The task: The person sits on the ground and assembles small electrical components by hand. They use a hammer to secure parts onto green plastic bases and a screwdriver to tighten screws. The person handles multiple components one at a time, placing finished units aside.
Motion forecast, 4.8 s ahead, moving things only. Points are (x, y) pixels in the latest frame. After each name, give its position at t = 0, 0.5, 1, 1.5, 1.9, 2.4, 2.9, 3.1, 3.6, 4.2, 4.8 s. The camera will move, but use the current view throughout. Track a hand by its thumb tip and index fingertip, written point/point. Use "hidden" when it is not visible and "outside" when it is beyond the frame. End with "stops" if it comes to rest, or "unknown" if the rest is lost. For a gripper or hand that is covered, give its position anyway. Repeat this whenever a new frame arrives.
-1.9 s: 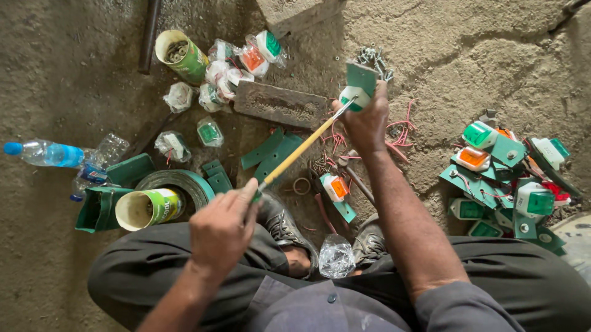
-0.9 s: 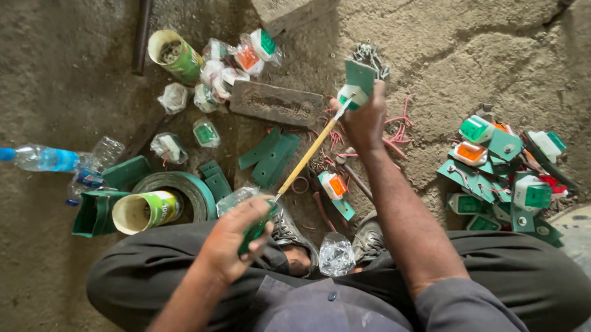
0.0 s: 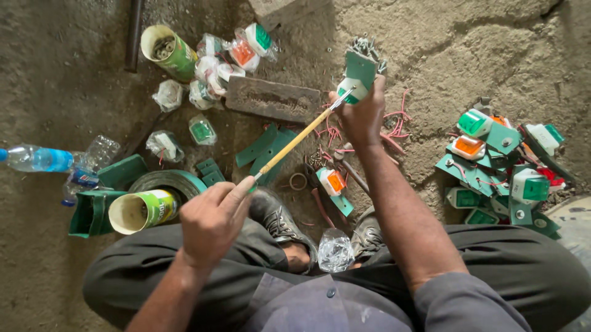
long yellow screwdriver with green handle: (278, 158) (289, 164) (277, 153) (283, 165) (289, 169) (290, 164) (291, 159) (286, 158) (276, 196) (268, 187) (311, 161)
green and white lamp on green strip: (355, 83) (348, 83) (356, 81) (351, 81) (351, 84) (357, 79) (357, 80) (357, 77) (309, 112) (284, 103) (258, 99)
left hand: (251, 195)/(244, 177) (255, 199)/(254, 188) (253, 194)/(249, 177) (251, 193)/(250, 179) (256, 197)/(252, 175) (265, 194)/(266, 180) (270, 198)/(271, 176) (268, 197)/(268, 173) (275, 193)/(254, 159) (290, 112)/(282, 86) (263, 90)/(254, 85)
right hand: (330, 92)/(358, 81) (327, 92)/(357, 77) (330, 91)/(359, 79) (328, 90)/(357, 78) (330, 91)/(358, 78) (336, 87)/(365, 74) (333, 90)/(363, 75) (333, 89)/(361, 74) (296, 133)/(318, 101) (286, 153)/(303, 124) (340, 209)/(346, 188)

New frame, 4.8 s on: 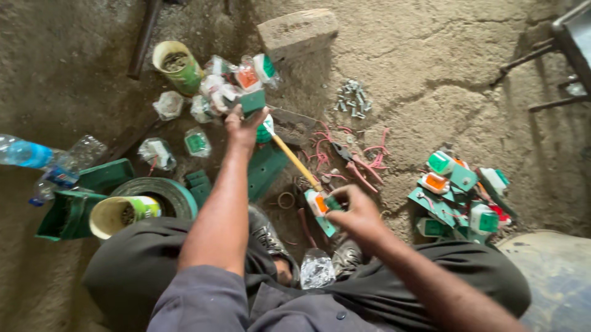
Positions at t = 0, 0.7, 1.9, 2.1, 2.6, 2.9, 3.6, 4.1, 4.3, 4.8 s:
long yellow screwdriver with green handle: (304, 171) (346, 169) (333, 154) (324, 166) (326, 167) (318, 175) (324, 175) (321, 177) (328, 167) (327, 169)
green and white lamp on green strip: (259, 117) (280, 121) (283, 108) (283, 110) (280, 121) (273, 126) (278, 125) stops
left hand: (264, 110)/(256, 106) (291, 107)/(287, 105) (296, 90)/(284, 92) (295, 94)/(285, 91) (293, 102)/(278, 108) (292, 111)/(277, 110) (290, 117)/(277, 110) (290, 115)/(279, 109) stops
right hand: (328, 213)/(332, 196) (374, 196)/(369, 175) (362, 181)/(360, 165) (350, 191)/(346, 179) (354, 198)/(341, 178) (341, 198)/(334, 185) (343, 196)/(335, 184) (340, 189)/(334, 181) (344, 194)/(343, 175) (343, 193)/(342, 177)

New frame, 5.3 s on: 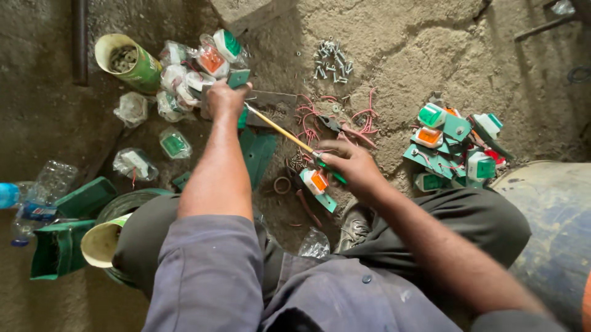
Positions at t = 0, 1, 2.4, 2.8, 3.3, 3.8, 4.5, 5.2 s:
long yellow screwdriver with green handle: (298, 143) (291, 135) (295, 124) (295, 127) (349, 59) (357, 34) (331, 34) (299, 101)
green and white lamp on green strip: (240, 101) (233, 80) (232, 77) (231, 72) (255, 53) (306, 62) (297, 89) (219, 70)
left hand: (252, 85)/(239, 82) (246, 64)/(231, 60) (242, 57)/(229, 51) (240, 50)/(228, 46) (220, 29)/(236, 32) (288, 95)/(293, 78) (311, 104)/(302, 61) (239, 83)/(217, 61)
right hand: (326, 154)/(321, 143) (322, 144)/(311, 140) (322, 152)/(320, 132) (321, 146)/(313, 146) (326, 99)/(328, 94) (340, 58)/(328, 48) (312, 86)/(313, 62) (327, 136)/(329, 117)

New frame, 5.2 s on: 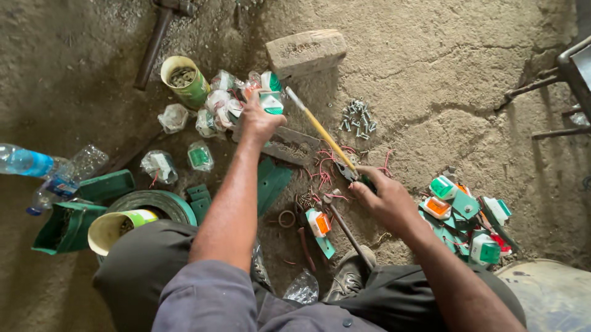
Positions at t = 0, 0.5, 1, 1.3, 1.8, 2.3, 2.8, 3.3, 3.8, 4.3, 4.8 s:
long yellow screwdriver with green handle: (335, 148) (325, 157) (326, 162) (321, 159) (324, 158) (325, 157) (326, 160) (323, 161) stops
left hand: (283, 119)/(269, 96) (277, 114)/(262, 97) (275, 113)/(262, 96) (276, 112)/(259, 94) (278, 113)/(258, 89) (279, 117)/(263, 90) (278, 115)/(262, 92) (277, 117)/(257, 93) (275, 118)/(256, 92) (268, 113)/(255, 92) (274, 117)/(258, 91)
right hand: (354, 185)/(358, 168) (345, 192)/(346, 174) (342, 193)/(343, 176) (341, 195)/(341, 176) (348, 191)/(353, 175) (349, 188)/(351, 180) (355, 182)/(352, 183) (349, 183)/(344, 188) (343, 184)/(337, 193) (339, 183)/(340, 188) (345, 182)/(342, 195)

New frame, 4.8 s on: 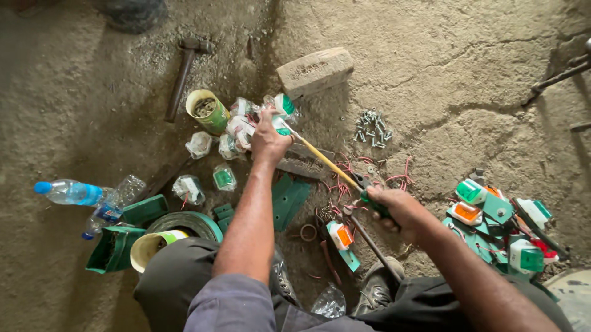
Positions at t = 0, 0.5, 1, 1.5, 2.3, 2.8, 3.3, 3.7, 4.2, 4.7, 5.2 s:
long yellow screwdriver with green handle: (341, 173) (339, 176) (339, 179) (335, 178) (336, 172) (330, 183) (329, 184) (333, 177) (329, 180) (329, 186) (333, 181)
green and white lamp on green strip: (280, 126) (280, 133) (279, 131) (278, 137) (273, 129) (275, 138) (275, 139) (274, 136) (271, 133) (276, 136) (276, 131)
left hand: (293, 133)/(276, 112) (289, 138)/(275, 118) (290, 137)/(274, 115) (288, 140)/(274, 116) (280, 140)/(271, 118) (282, 149)/(272, 129) (283, 153)/(275, 130) (282, 149)/(271, 128) (283, 143)/(271, 123) (282, 145)/(273, 123) (283, 141)/(275, 120)
right hand: (367, 191)/(365, 205) (362, 191)/(364, 201) (362, 191)/(363, 197) (363, 190)/(357, 183) (359, 198)/(352, 181) (349, 204)/(345, 190) (350, 204)/(342, 193) (353, 203)/(348, 188) (345, 204)/(343, 188) (351, 201)/(341, 196) (353, 198)/(346, 196)

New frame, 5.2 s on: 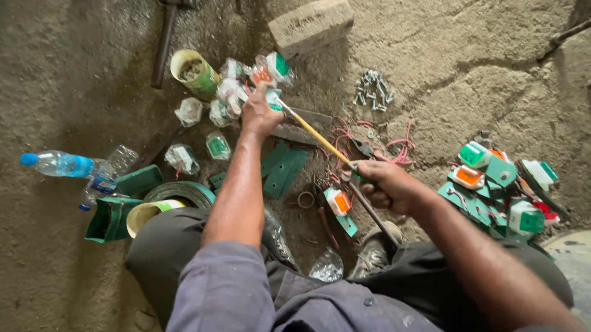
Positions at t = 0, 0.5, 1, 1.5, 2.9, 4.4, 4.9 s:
long yellow screwdriver with green handle: (334, 150) (341, 149) (343, 139) (339, 144) (345, 137) (337, 146) (332, 150)
right hand: (355, 168)/(347, 166) (362, 164)/(363, 158) (362, 167)/(367, 165) (360, 168)/(364, 167) (363, 160)/(371, 165) (361, 160)/(353, 160) (355, 165)/(349, 155)

